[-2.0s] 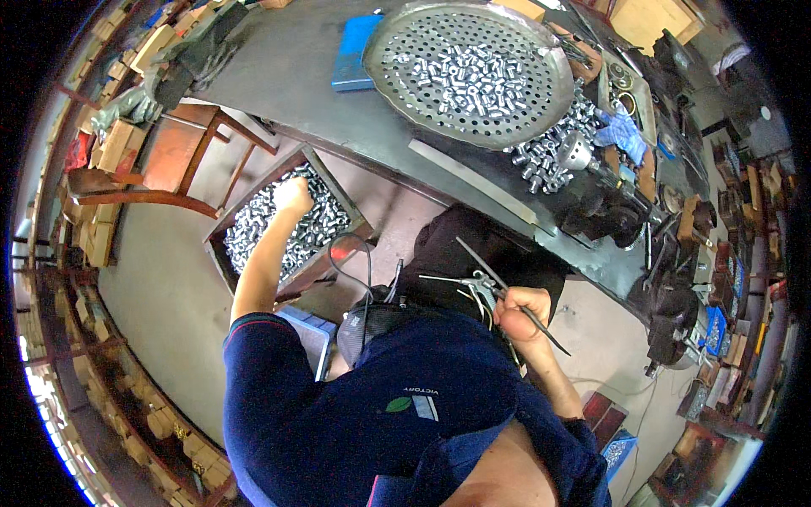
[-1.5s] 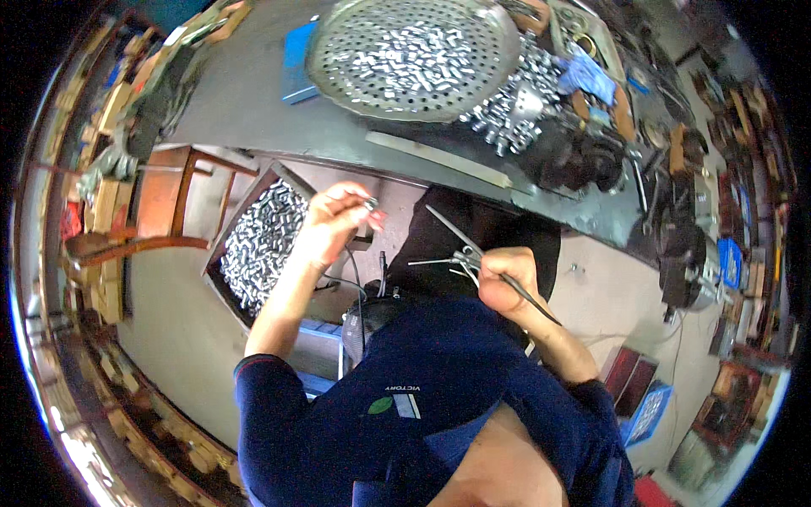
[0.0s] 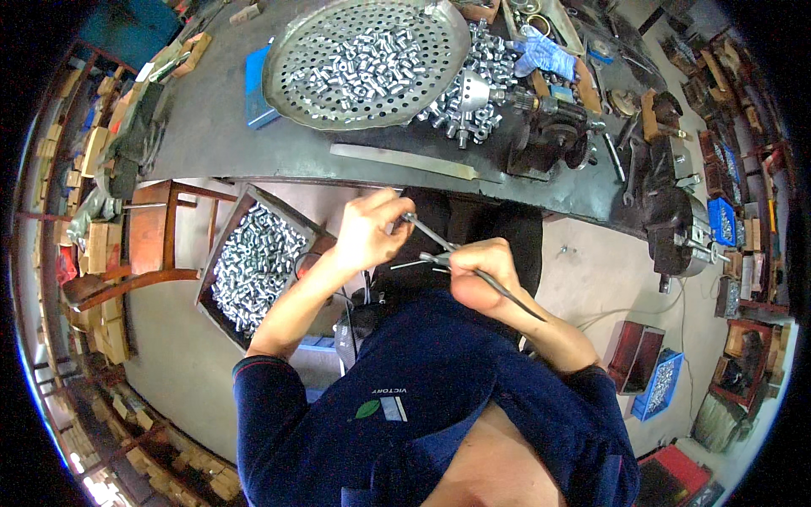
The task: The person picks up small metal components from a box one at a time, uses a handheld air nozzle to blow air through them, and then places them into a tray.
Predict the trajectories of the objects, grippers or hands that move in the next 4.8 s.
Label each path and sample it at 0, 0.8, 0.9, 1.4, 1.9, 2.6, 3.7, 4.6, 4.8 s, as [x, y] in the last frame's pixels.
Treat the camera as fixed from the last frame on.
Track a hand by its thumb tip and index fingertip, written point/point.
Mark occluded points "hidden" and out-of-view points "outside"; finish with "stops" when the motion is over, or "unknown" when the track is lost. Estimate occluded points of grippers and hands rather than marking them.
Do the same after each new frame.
long thin metal file: [474, 266] [490, 258] [486, 258] [475, 257] [460, 262] [452, 266] [463, 235] [469, 255] [462, 241]
small silver metal fitting: [408, 217] [287, 81] hidden hidden hidden hidden hidden hidden hidden
small silver metal fitting: hidden hidden hidden hidden [350, 221] [426, 254] [446, 241] [400, 204] [415, 204]
left hand: [406, 224]/[410, 210] [294, 89]/[285, 79] [251, 147]/[247, 137] [277, 222]/[270, 221] [333, 215]/[351, 215] [422, 248]/[423, 252] [437, 238]/[443, 231] [397, 211]/[401, 197] [410, 207]/[416, 192]
right hand: [448, 286]/[477, 279] [475, 280]/[493, 279] [475, 279]/[493, 279] [464, 275]/[487, 278] [445, 296]/[472, 280] [439, 287]/[449, 278] [450, 266]/[472, 264] [444, 273]/[472, 266] [437, 251]/[458, 247]

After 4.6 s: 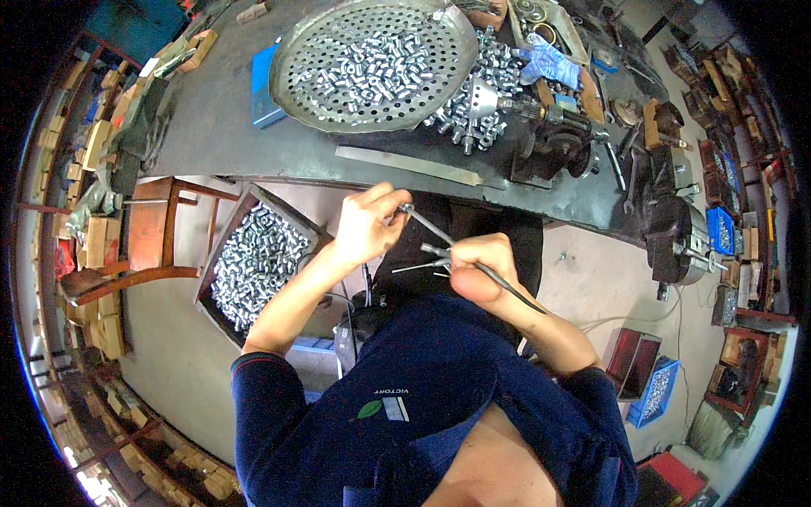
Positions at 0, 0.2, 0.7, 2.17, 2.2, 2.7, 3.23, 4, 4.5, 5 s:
long thin metal file: [474, 260] [467, 246] [487, 253] [470, 268] [464, 269] [463, 266] [470, 249] [457, 256] [488, 262] [473, 262]
small silver metal fitting: hidden hidden hidden [280, 215] [298, 217] [411, 248] [424, 234] [413, 220] hidden hidden
left hand: [402, 215]/[407, 201] [415, 211]/[421, 197] [329, 72]/[320, 56] [278, 218]/[277, 206] [286, 219]/[289, 207] [404, 232]/[417, 243] [423, 239]/[425, 224] [408, 226]/[415, 212] [319, 77]/[311, 64] [276, 230]/[270, 225]
right hand: [449, 278]/[476, 271] [442, 255]/[462, 252] [473, 277]/[492, 278] [455, 287]/[479, 285] [452, 290]/[477, 285] [441, 292]/[466, 275] [448, 267]/[473, 265] [426, 269]/[454, 260] [471, 284]/[494, 283] [464, 283]/[480, 284]

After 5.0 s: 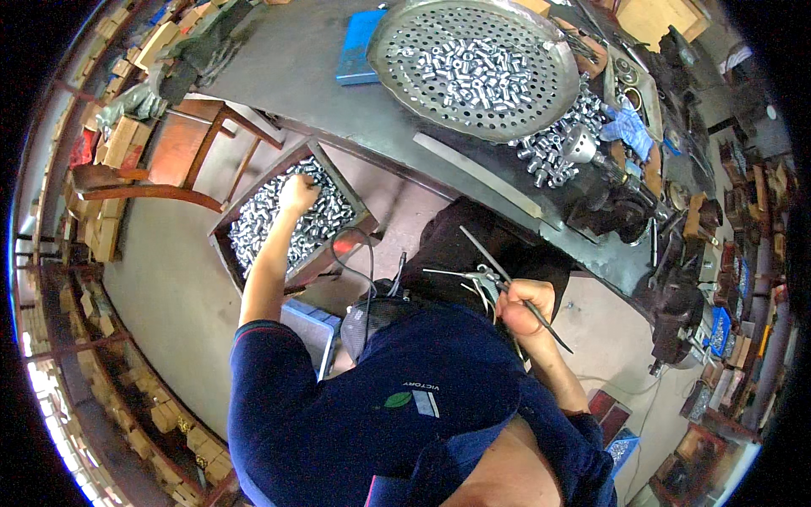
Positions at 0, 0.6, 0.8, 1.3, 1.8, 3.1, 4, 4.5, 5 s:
long thin metal file: [516, 289] [512, 291] [522, 288] [512, 296] [532, 288] [533, 288] [509, 292] [504, 292] [529, 290]
silver air nozzle gun: [484, 278] [489, 279] [500, 280] [503, 280] [506, 281] [497, 281] [484, 279] [482, 280] [506, 280]
small silver metal fitting: hidden [347, 174] [436, 214] [482, 271] [478, 247] hidden hidden hidden hidden
small silver metal fitting: hidden hidden hidden hidden hidden hidden hidden [322, 170] [457, 228]
left hand: [315, 190]/[310, 184] [345, 178]/[350, 169] [421, 208]/[438, 209] [480, 264]/[480, 262] [478, 256]/[483, 242] [446, 52]/[436, 37] [307, 182]/[306, 178] [314, 175]/[321, 163] [445, 220]/[457, 221]
right hand: [503, 306]/[515, 311] [500, 303]/[519, 311] [504, 313]/[520, 308] [487, 317]/[510, 306] [510, 297]/[525, 301] [512, 303]/[530, 311] [498, 302]/[516, 314] [491, 308]/[509, 313] [507, 306]/[526, 305]

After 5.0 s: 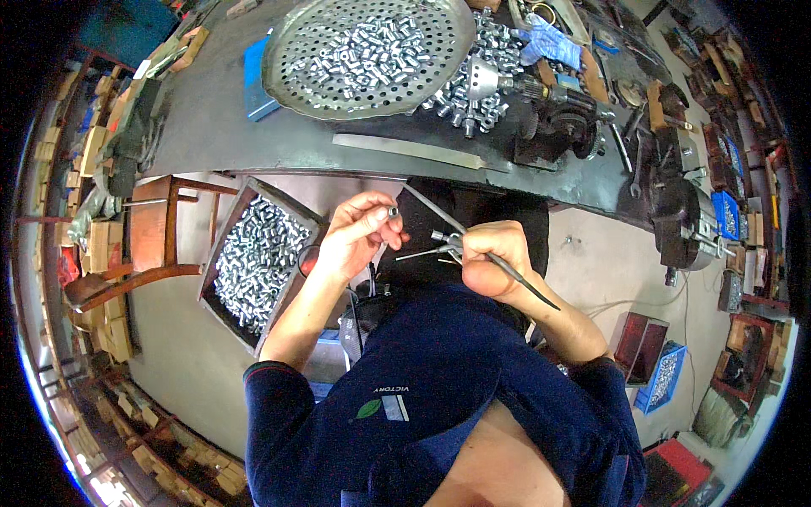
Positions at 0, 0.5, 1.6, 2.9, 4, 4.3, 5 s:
small silver metal fitting: hidden hidden hidden hidden [272, 205] [394, 230] [426, 233]
left hand: [376, 209]/[390, 205] [383, 198]/[391, 193] [403, 213]/[398, 198] [288, 108]/[282, 99] [274, 203]/[280, 203] [377, 220]/[399, 225] [424, 240]/[427, 226]
right hand: [458, 273]/[488, 263] [463, 271]/[492, 260] [463, 260]/[489, 257] [480, 271]/[496, 271] [469, 270]/[488, 270] [451, 283]/[484, 269] [456, 269]/[482, 261]

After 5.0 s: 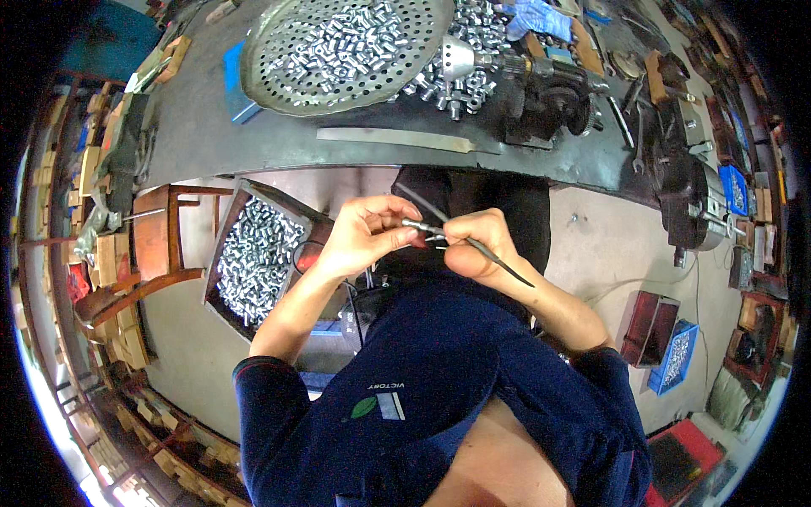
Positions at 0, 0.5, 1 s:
long thin metal file: [465, 234] [468, 259] [484, 223]
small silver metal fitting: [413, 224] [381, 202] [369, 132]
left hand: [411, 232]/[414, 217] [381, 211]/[381, 196] [373, 138]/[367, 123]
right hand: [444, 261]/[473, 251] [448, 299]/[481, 273] [457, 259]/[491, 242]

